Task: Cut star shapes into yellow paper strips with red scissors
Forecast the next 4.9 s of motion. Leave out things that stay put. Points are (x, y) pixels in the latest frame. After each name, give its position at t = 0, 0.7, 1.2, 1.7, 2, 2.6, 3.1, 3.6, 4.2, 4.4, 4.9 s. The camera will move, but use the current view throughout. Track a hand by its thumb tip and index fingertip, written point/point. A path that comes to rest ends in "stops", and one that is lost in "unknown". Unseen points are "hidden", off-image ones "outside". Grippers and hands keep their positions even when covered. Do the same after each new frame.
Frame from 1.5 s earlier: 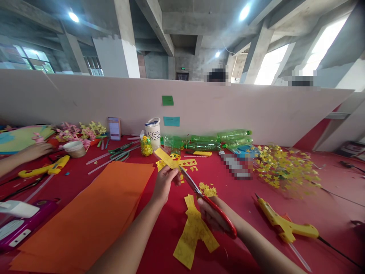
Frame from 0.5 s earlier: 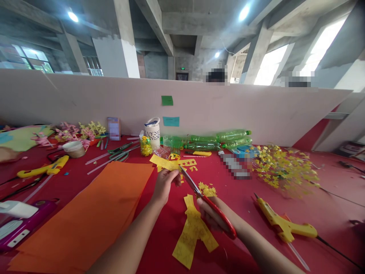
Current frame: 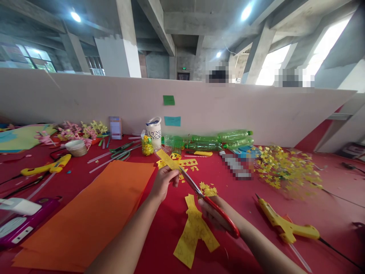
yellow paper strip: (168, 159) (167, 162) (167, 160) (178, 154) (185, 154) (189, 158) (190, 159) (181, 155) (182, 154) (179, 153) (178, 154)

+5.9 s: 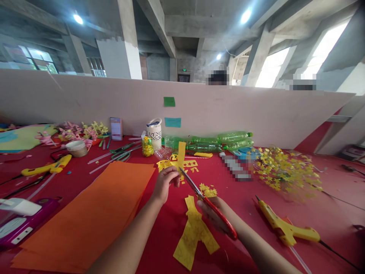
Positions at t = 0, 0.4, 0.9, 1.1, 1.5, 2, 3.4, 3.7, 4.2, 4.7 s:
yellow paper strip: (181, 155) (182, 154) (180, 156) (181, 159) (182, 157) (191, 165) (192, 180) (191, 180) (191, 182) (195, 176)

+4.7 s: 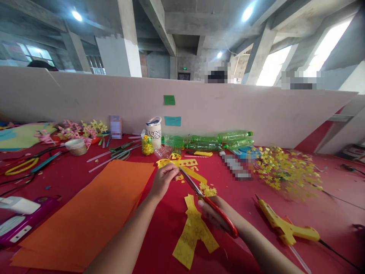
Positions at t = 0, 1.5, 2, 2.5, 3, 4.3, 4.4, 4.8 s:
red-handled scissors: (205, 199) (212, 191) (216, 184) (230, 176) (221, 178) (213, 186) (209, 188) (205, 196)
yellow paper strip: (194, 175) (193, 178) (205, 198) (215, 175) (208, 182) (174, 172) (174, 178) (164, 173)
left hand: (178, 169)/(177, 177) (181, 173)/(182, 179) (190, 183)/(186, 189) (200, 183)/(197, 189) (205, 185)/(203, 186) (190, 171)/(191, 177) (188, 173)/(188, 180) (178, 169)/(179, 173)
right hand: (196, 204)/(210, 217) (200, 192)/(206, 205) (206, 189)/(207, 200) (215, 179)/(218, 185) (208, 184)/(216, 188) (204, 187)/(211, 197) (201, 192)/(212, 201) (197, 199)/(214, 207)

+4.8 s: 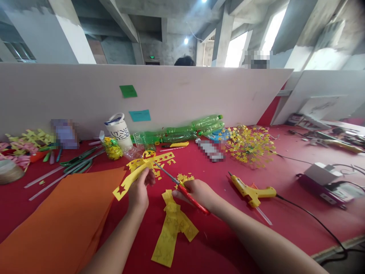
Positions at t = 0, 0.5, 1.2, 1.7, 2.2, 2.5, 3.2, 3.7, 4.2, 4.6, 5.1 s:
yellow paper strip: (132, 177) (129, 176) (133, 175) (134, 172) (134, 168) (132, 165) (134, 164) (136, 162) stops
right hand: (172, 195)/(191, 196) (171, 198)/(188, 201) (172, 194)/(184, 203) (173, 192)/(184, 204) (174, 190)/(184, 205) (174, 191)/(183, 207) (175, 194)/(187, 205) (174, 193)/(187, 203) (175, 194)/(185, 208) stops

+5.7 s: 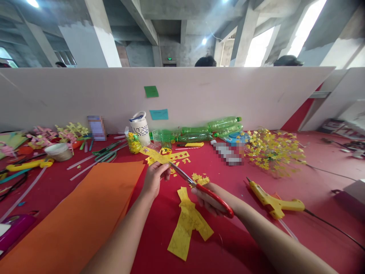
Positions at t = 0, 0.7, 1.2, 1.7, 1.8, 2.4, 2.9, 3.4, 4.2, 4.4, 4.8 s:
yellow paper strip: (156, 155) (154, 156) (151, 166) (152, 169) (152, 169) (152, 170) (152, 164) (158, 152) stops
right hand: (193, 192)/(204, 206) (190, 193)/(203, 203) (190, 192)/(200, 207) (188, 191)/(195, 208) (188, 191)/(194, 209) (186, 191)/(196, 208) (187, 191)/(200, 206) stops

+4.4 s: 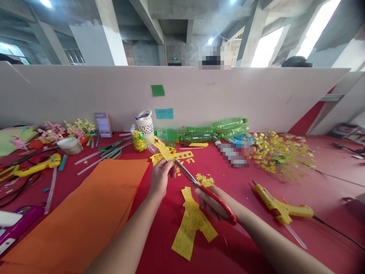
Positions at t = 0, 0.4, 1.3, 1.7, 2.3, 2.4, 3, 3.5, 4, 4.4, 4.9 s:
yellow paper strip: (163, 149) (163, 149) (171, 144) (173, 145) (174, 145) (173, 146) (165, 150) (165, 149) (178, 145) (180, 145) (184, 153)

